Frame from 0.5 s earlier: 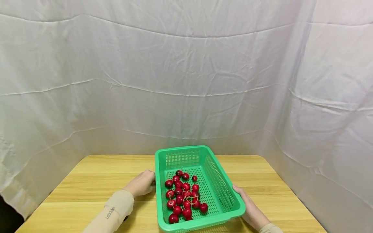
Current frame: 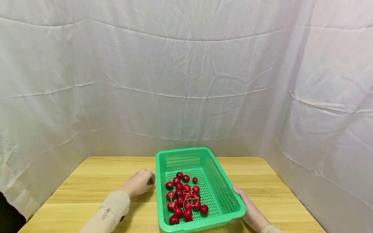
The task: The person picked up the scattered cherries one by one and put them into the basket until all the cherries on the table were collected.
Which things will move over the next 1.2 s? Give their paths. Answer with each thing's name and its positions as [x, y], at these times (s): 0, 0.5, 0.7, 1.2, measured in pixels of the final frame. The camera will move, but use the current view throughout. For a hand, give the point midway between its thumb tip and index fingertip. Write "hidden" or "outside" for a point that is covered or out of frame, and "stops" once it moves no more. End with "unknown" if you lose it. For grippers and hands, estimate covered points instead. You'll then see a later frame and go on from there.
dark red cherry: [151, 181] [151, 178] [150, 178] [145, 172]
left hand: [151, 186] [149, 181] [146, 179] [139, 170]

